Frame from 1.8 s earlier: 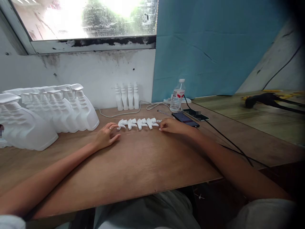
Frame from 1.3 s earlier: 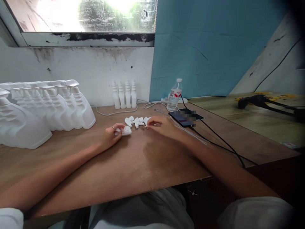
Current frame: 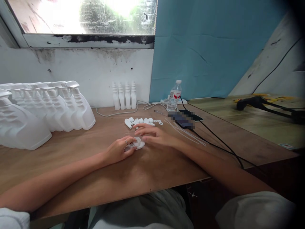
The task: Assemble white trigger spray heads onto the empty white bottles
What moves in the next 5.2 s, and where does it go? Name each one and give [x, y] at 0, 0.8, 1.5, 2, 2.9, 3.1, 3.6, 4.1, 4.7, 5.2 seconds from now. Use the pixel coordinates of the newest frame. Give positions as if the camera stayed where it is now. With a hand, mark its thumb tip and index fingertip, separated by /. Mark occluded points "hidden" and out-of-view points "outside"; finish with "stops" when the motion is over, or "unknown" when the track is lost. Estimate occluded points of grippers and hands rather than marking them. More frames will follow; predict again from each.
white trigger spray head: [137, 144] [137, 144] [137, 145] [137, 145] [135, 152] [138, 137] [157, 116] [204, 83] [182, 83] [136, 92]
empty white bottle: [116, 97] [116, 97] [116, 97] [116, 97] [116, 97] [116, 97] [116, 97] [117, 104] [131, 117] [136, 132]
thin translucent dip tube: hidden [181, 130] [145, 108] [139, 117] [137, 119] [147, 110] [161, 92] [152, 101] [155, 105] hidden
left hand: [134, 148]/[136, 144] [135, 148]/[139, 141] [135, 149]/[138, 139] [135, 149]/[138, 138] [137, 148]/[136, 133] [125, 117]/[124, 116] [118, 100]/[115, 99] [114, 114]/[113, 104] [119, 126]/[123, 113] [123, 119]/[130, 111]
right hand: [142, 136]/[136, 135] [173, 124]/[176, 125] [143, 128]/[143, 127] [138, 134]/[142, 138] [142, 144]/[136, 146] [146, 134]/[139, 132] [160, 120]/[157, 112] [196, 93]/[184, 88] [173, 96]/[169, 88] [140, 105]/[133, 103]

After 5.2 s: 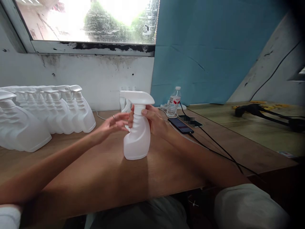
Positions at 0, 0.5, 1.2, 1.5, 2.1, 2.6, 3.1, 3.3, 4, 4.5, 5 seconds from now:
white trigger spray head: [138, 98] [141, 98] [142, 98] [142, 97] [143, 99] [144, 98] [144, 101] [135, 103] [58, 100] [14, 98] [14, 98]
empty white bottle: [137, 137] [141, 137] [141, 137] [140, 137] [140, 139] [141, 140] [143, 143] [137, 148] [65, 136] [33, 130] [33, 130]
left hand: [124, 123]/[131, 115] [140, 98]/[139, 94] [140, 97]/[141, 95] [140, 97]/[141, 95] [141, 97]/[142, 96] [141, 95]/[143, 96] [130, 149]/[132, 138] [125, 154]/[128, 142] unknown
right hand: [141, 110]/[134, 108] [141, 112]/[137, 109] [141, 109]/[138, 112] [140, 109]/[139, 112] [139, 110]/[140, 115] [138, 115]/[135, 114] [137, 117]/[134, 118] [129, 122]/[117, 116] [155, 120]/[152, 115] [162, 129]/[160, 129] [158, 133]/[159, 136]

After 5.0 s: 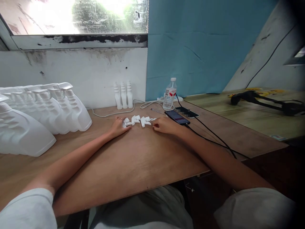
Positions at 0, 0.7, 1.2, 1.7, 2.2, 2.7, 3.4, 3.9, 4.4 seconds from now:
white trigger spray head: [126, 122] [131, 142] [131, 142] [131, 143] [132, 141] stops
thin translucent dip tube: hidden [184, 131] [184, 131] [184, 131] [180, 128] [176, 126] [148, 109] [150, 109] [154, 109]
small white ring gasket: [153, 126] [134, 135] [134, 136] hidden hidden hidden hidden hidden hidden
left hand: [131, 127]/[128, 119] [135, 147]/[134, 136] [135, 147]/[136, 138] [134, 146]/[134, 140] [134, 146]/[133, 137] [134, 147]/[136, 137] stops
right hand: [154, 127]/[155, 129] [141, 139]/[136, 140] [140, 138]/[136, 138] [140, 143]/[130, 138] [163, 120]/[162, 121] [162, 108]/[161, 107] [151, 107]/[151, 108] [140, 122]/[139, 123] [135, 135]/[137, 137]

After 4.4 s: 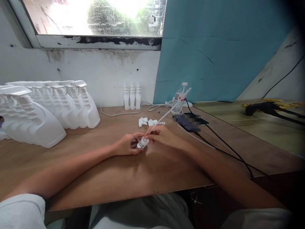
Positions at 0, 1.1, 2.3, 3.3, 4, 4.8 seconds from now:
white trigger spray head: [142, 142] [143, 142] [153, 125] [193, 103] [161, 88] [146, 93]
empty white bottle: [126, 97] [126, 97] [126, 97] [126, 101] [145, 122] [143, 131]
thin translucent dip tube: [168, 113] [172, 116] [159, 105] [158, 99] hidden hidden
left hand: [142, 151]/[146, 138] [143, 150]/[145, 139] [137, 105]/[137, 108] [119, 110]/[120, 103] [133, 136]/[139, 127] [145, 88]/[148, 86]
right hand: [144, 137]/[146, 139] [146, 135]/[149, 137] [158, 132]/[152, 121] [182, 108]/[188, 99] [157, 103]/[156, 96] [145, 103]/[141, 97]

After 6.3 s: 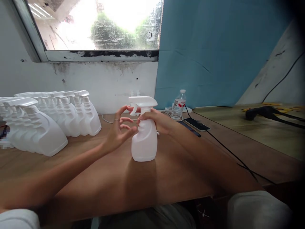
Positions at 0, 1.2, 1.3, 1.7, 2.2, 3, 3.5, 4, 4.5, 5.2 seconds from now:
white trigger spray head: [144, 102] hidden hidden [43, 102] stops
white trigger spray head: [144, 128] [144, 128] [144, 128] [144, 128] [144, 129] [141, 149] stops
empty white bottle: [145, 140] hidden hidden [60, 133] stops
small white ring gasket: [164, 129] [164, 129] [164, 129] [164, 129] [163, 129] [142, 143] [145, 144] [146, 146] hidden hidden
right hand: [138, 118]/[135, 112] [165, 125]/[161, 123] [165, 126]/[161, 125] [168, 131]/[164, 131] [162, 136]/[162, 137] [148, 146]/[141, 146] [148, 149]/[145, 149] [148, 150]/[146, 150] [147, 150]/[142, 145] [146, 157]/[143, 147]

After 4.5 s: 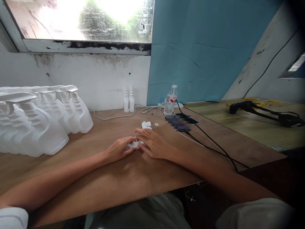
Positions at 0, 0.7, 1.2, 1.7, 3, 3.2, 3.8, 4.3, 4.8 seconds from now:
white trigger spray head: [135, 145] [135, 146] [138, 144] [141, 144] [141, 148] [141, 147] [141, 148] [143, 141] [163, 117]
thin translucent dip tube: [187, 137] [187, 137] [187, 137] [190, 139] [148, 112] [142, 111] [134, 118] [137, 116] [157, 99]
left hand: [135, 148]/[137, 143] [128, 109]/[124, 104] [135, 117]/[135, 115] [140, 144]/[141, 136] [140, 153]/[139, 141] [140, 153]/[139, 142] [141, 153]/[136, 146] [140, 132]/[136, 129] [129, 102]/[126, 101]
right hand: [140, 145]/[135, 140] [139, 152]/[136, 142] [142, 145]/[138, 131] [180, 134]/[179, 131] [149, 127]/[148, 127] [143, 134]/[144, 135] [139, 139]/[146, 143] [149, 139]/[139, 136] [164, 120]/[159, 112]

